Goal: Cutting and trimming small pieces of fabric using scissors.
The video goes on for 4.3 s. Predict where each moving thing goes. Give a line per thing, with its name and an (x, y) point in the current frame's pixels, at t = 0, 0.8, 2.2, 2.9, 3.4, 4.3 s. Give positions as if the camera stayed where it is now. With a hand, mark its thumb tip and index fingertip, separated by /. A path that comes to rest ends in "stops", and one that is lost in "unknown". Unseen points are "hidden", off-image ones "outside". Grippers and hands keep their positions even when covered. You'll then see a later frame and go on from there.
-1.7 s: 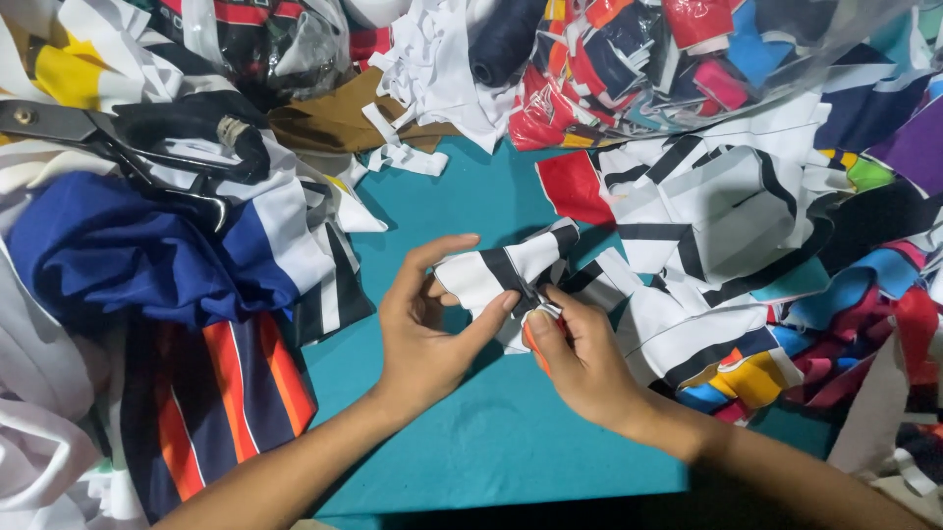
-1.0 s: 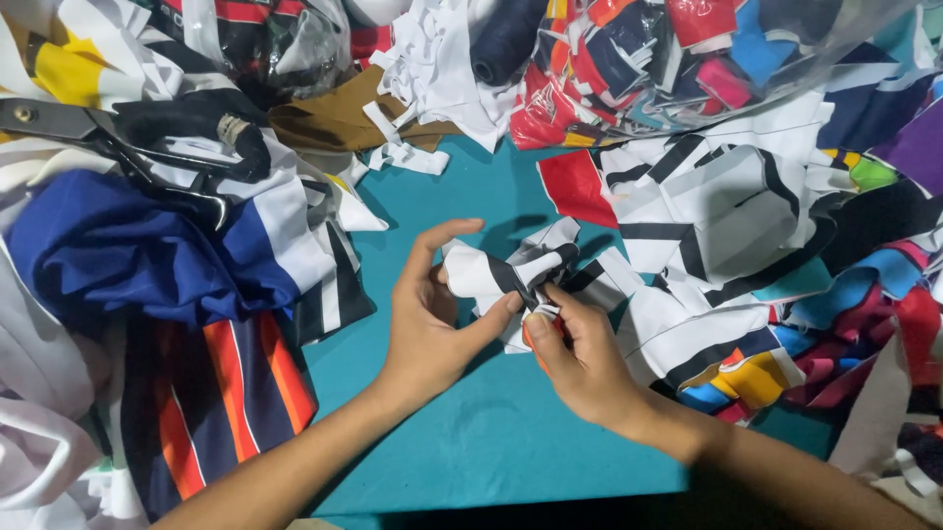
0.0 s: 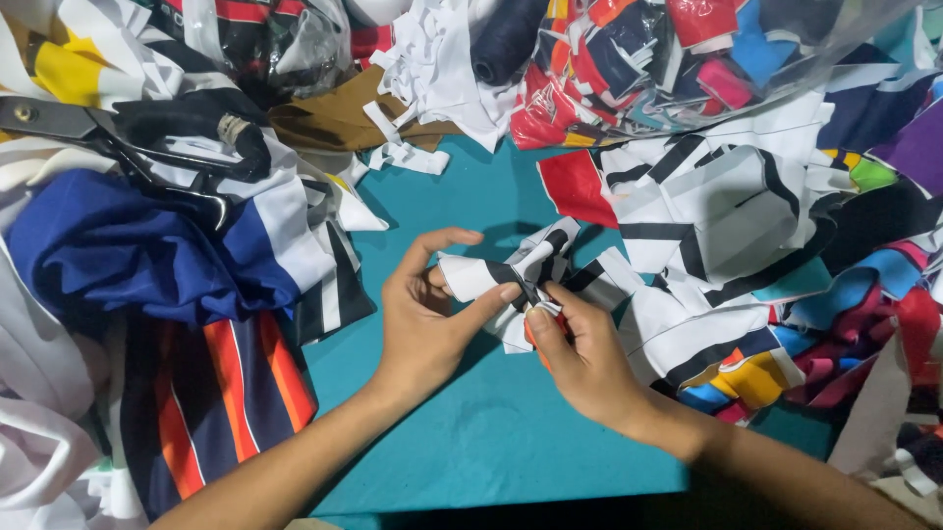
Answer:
left hand: (506, 292)/(472, 241) (507, 292)/(472, 248) (518, 290)/(476, 246) (512, 288)/(463, 224) (515, 294)/(462, 245) (513, 295)/(456, 258)

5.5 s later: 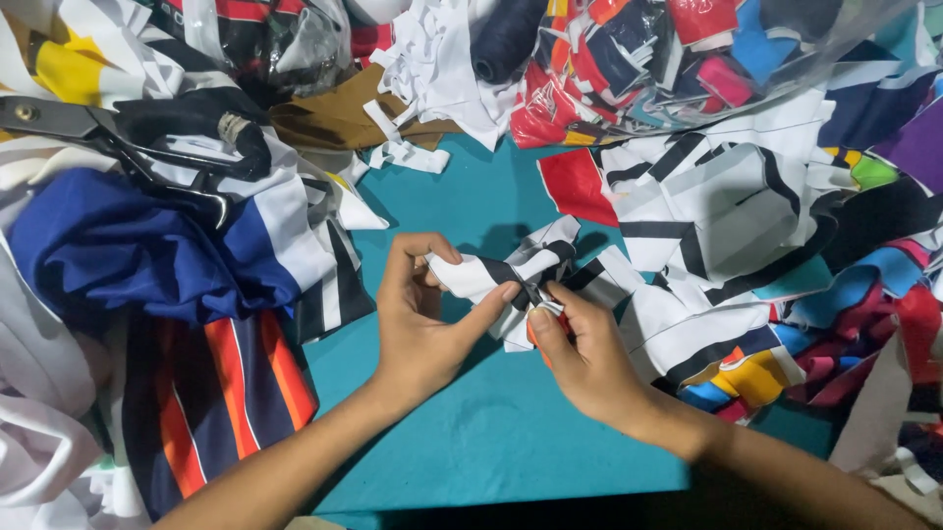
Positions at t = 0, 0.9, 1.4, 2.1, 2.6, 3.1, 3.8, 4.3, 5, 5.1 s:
left hand: (509, 285)/(454, 263) (514, 284)/(455, 268) (509, 284)/(462, 249) (519, 294)/(464, 241) (513, 288)/(456, 249) (514, 292)/(451, 262) (503, 286)/(434, 270) (509, 289)/(443, 273) stops

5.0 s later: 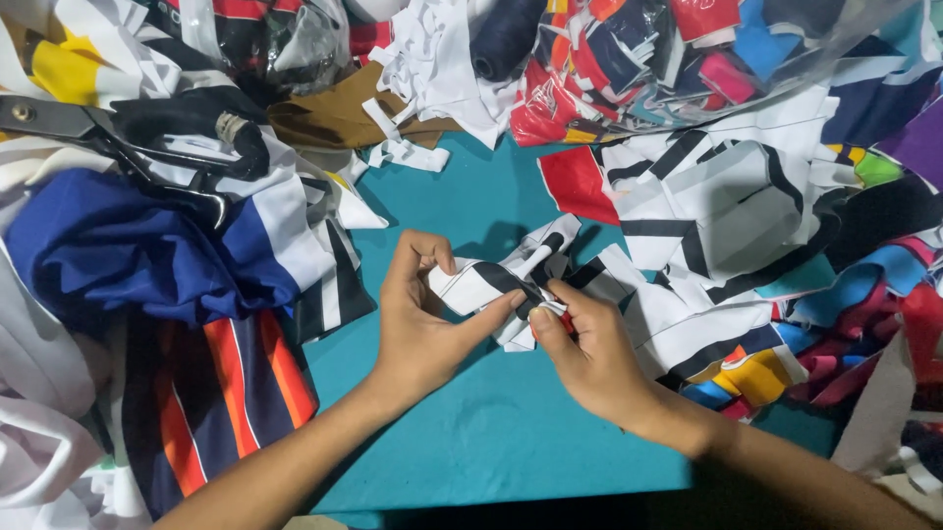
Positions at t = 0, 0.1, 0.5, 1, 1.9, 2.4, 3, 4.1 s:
orange thread snips: (548, 312) (548, 312) (540, 322) (547, 339) stops
left hand: (511, 291)/(448, 269) (511, 289)/(448, 270) (501, 275)/(458, 247) (498, 274)/(478, 264) (519, 289)/(506, 247) (514, 281)/(501, 247) (508, 278)/(479, 236) (514, 283)/(466, 246)
right hand: (536, 302)/(539, 341) (535, 303)/(537, 341) (540, 300)/(540, 345) (550, 293)/(547, 354) (550, 293)/(544, 361) (552, 296)/(551, 360) stops

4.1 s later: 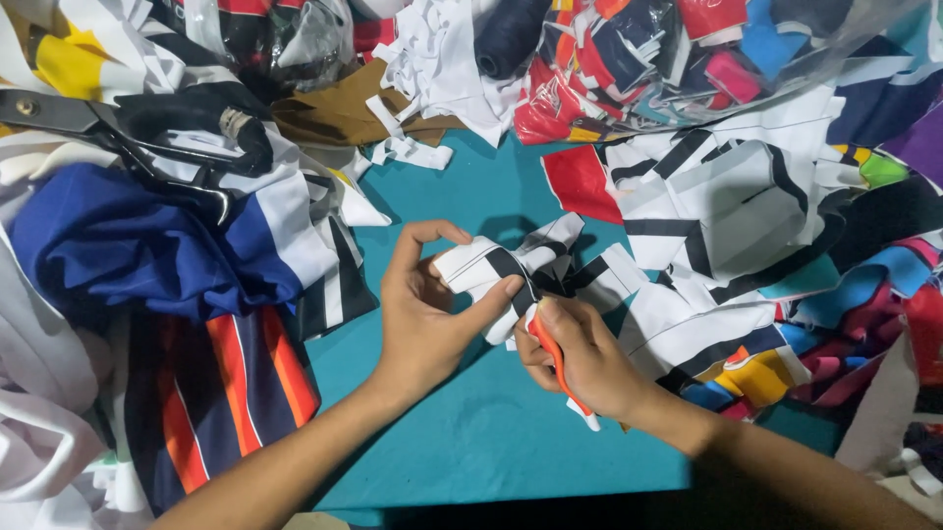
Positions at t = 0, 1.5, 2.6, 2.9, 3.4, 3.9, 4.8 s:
left hand: (518, 283)/(469, 245) (516, 288)/(471, 244) (516, 282)/(478, 238) (515, 281)/(480, 239) (513, 282)/(478, 238) (513, 280)/(474, 230) (513, 286)/(516, 244)

